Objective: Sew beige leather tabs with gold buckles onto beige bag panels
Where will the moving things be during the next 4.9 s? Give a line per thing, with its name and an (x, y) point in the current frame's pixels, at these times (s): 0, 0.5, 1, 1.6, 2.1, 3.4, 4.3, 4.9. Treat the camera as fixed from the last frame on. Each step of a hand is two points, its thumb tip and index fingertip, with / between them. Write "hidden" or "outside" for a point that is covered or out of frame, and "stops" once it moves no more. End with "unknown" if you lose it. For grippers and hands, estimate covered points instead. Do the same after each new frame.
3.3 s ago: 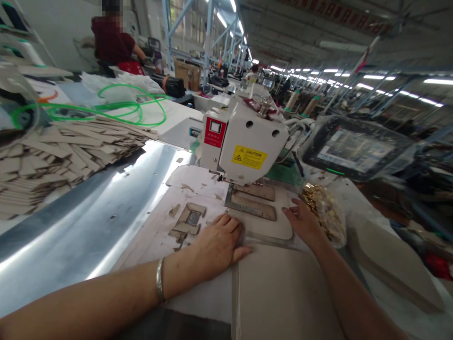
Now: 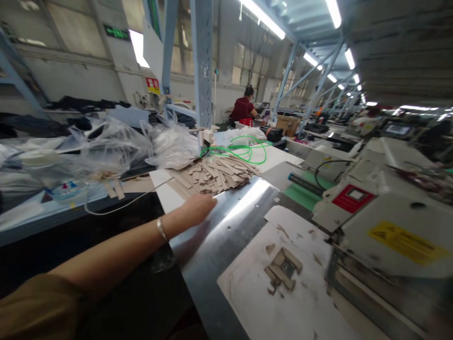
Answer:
beige leather tab: (211, 195) (256, 217) (317, 247) (402, 312) (379, 291) (381, 292) (394, 306) (387, 303)
gold buckle: hidden hidden outside (422, 325) (424, 331) (427, 332) (435, 336) outside

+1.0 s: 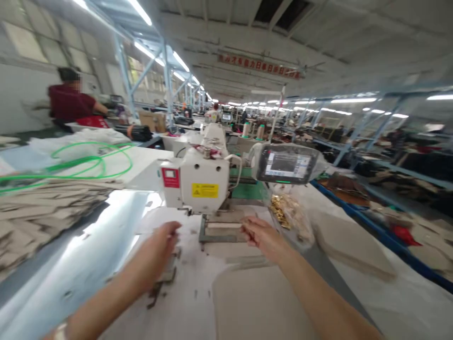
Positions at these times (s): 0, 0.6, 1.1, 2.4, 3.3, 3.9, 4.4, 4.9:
beige leather tab: (177, 230) (230, 228) (223, 224) (222, 225) (231, 226) stops
left hand: (188, 238)/(192, 230) (227, 233)/(233, 234) (221, 239)/(232, 235) (220, 234)/(229, 234) (238, 244)/(230, 223) stops
right hand: (242, 222)/(242, 223) (240, 225)/(237, 227) (241, 235)/(234, 230) (242, 236)/(235, 224) (233, 222)/(239, 227) (237, 224)/(242, 224) (238, 227)/(247, 228) (240, 228)/(249, 228)

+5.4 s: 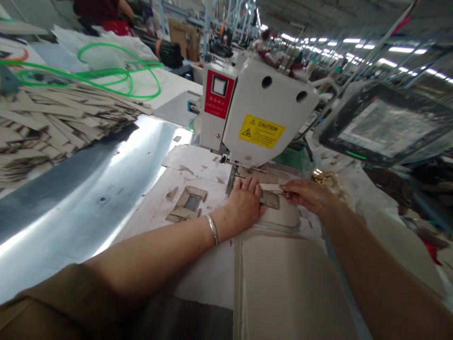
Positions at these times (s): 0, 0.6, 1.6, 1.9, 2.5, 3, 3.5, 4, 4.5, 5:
beige leather tab: (268, 187) (266, 188) (269, 191) (262, 187) (262, 187) (246, 182) (224, 175) (235, 173) (255, 182) (257, 182)
gold buckle: (284, 192) (283, 193) (284, 198) (281, 195) (281, 194) (268, 189) (246, 183) (256, 182) (276, 189) (280, 190)
left hand: (265, 205)/(259, 184) (265, 205)/(259, 183) (282, 211)/(279, 198) (259, 206)/(252, 192) (251, 201)/(244, 192) (232, 196)/(228, 187) (211, 187)/(203, 180) (221, 191)/(215, 182) (232, 209)/(235, 200) (273, 255)/(264, 229)
right hand: (276, 187)/(285, 190) (279, 191)/(283, 189) (280, 192)/(282, 192) (278, 192)/(282, 193) (279, 192)/(282, 194) (266, 188)/(269, 192) (244, 181)/(245, 184) (254, 180)/(254, 183) (275, 186)/(276, 189) (278, 187)/(280, 189)

